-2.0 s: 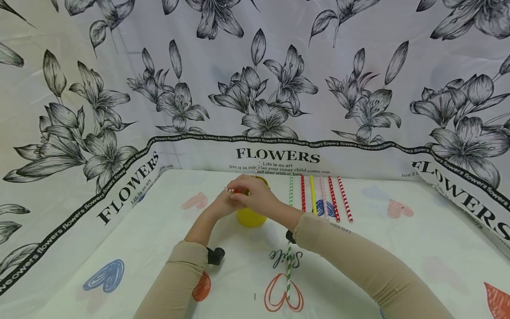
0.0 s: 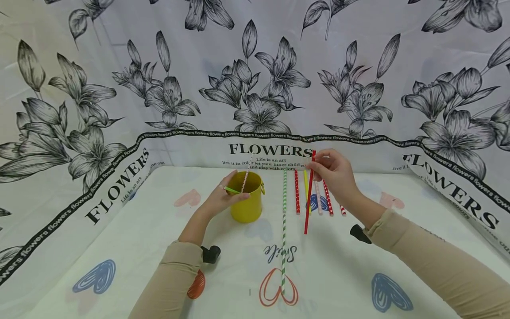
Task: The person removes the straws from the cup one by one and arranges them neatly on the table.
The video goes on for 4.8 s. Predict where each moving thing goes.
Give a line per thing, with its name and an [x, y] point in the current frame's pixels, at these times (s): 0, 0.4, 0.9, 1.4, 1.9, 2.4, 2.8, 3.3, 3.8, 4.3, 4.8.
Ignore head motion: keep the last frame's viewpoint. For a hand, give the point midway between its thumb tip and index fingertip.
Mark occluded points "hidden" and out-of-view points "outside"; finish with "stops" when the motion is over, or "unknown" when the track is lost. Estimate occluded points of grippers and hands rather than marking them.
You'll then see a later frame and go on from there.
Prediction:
solid red straw: [310, 192] [309, 205] [307, 235] [301, 253] [301, 260] stops
lime green straw: [232, 191] [232, 191] [232, 191] [232, 191] [232, 191] [232, 191] [232, 191] [232, 191] [232, 191] [233, 190] [250, 184]
right hand: [307, 162] [300, 176] [296, 205] [290, 226] [289, 235] [290, 243] [285, 229] [253, 194] [223, 191] [224, 193] [243, 186]

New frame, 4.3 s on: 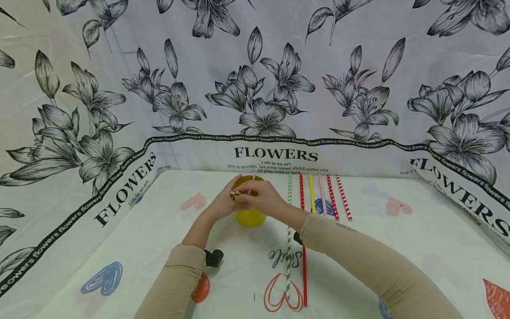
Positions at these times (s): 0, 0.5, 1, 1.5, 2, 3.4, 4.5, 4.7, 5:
lime green straw: [237, 193] [255, 187] [276, 175] [305, 178] [315, 199] [319, 258] [318, 264] stops
right hand: [229, 196] [248, 189] [278, 159] [309, 143] [312, 167] [307, 230] [307, 247] [307, 244] [302, 227]

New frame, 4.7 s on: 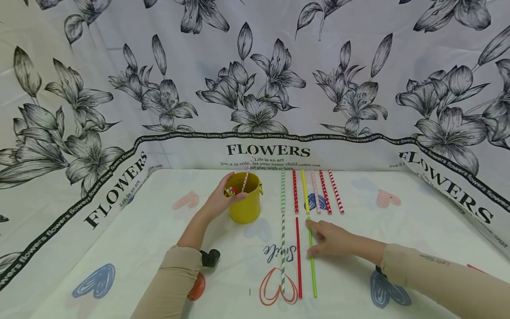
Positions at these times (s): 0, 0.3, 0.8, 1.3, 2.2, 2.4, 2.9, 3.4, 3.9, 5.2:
white straw with small red pattern: [245, 182] [245, 182] [245, 182] [245, 182] [245, 182] [247, 178] [262, 167] [293, 156] [321, 193] [329, 257]
right hand: [300, 239] [296, 222] [277, 202] [260, 171] [243, 163] [243, 159] [263, 145] [298, 133] [314, 164] [313, 233]

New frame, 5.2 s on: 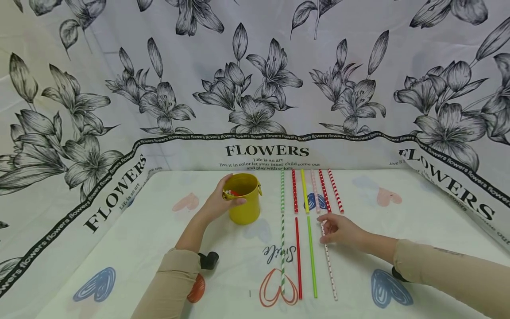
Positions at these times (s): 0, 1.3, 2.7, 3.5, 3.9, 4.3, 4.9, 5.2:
solid red straw: [235, 192] [235, 192] [235, 192] [234, 191] [243, 191] [255, 187] [280, 169] [304, 166]
right hand: [312, 233] [314, 238] [239, 189] [223, 194] [235, 193] [250, 185] [287, 158] [310, 145]

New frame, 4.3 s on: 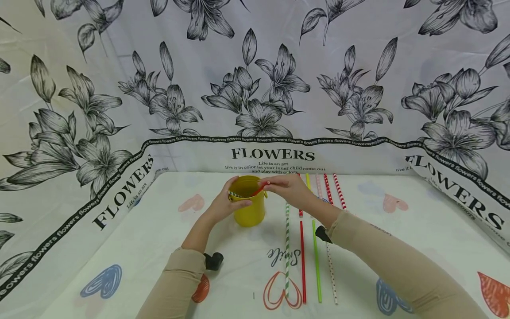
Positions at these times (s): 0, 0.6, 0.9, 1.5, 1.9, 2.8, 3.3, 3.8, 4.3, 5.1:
solid red straw: [261, 189] [287, 172] [310, 169] [342, 208] [342, 235] [345, 259] [347, 262] [345, 264] [342, 270] [342, 270]
right hand: [256, 186] [294, 160] [317, 148] [331, 176] [332, 204] [331, 236] [332, 245] [332, 243] [318, 212] [251, 186]

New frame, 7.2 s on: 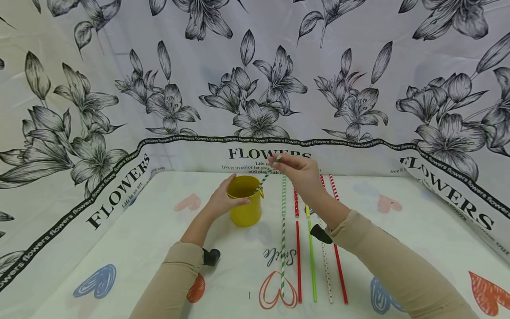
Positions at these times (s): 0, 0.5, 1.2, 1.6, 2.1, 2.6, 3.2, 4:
green and white striped straw: [269, 174] [295, 165] [335, 200] [342, 207] [350, 228] [353, 248] [356, 263] [355, 263]
right hand: [267, 162] [299, 151] [329, 166] [334, 175] [338, 197] [337, 218] [341, 238] [340, 244]

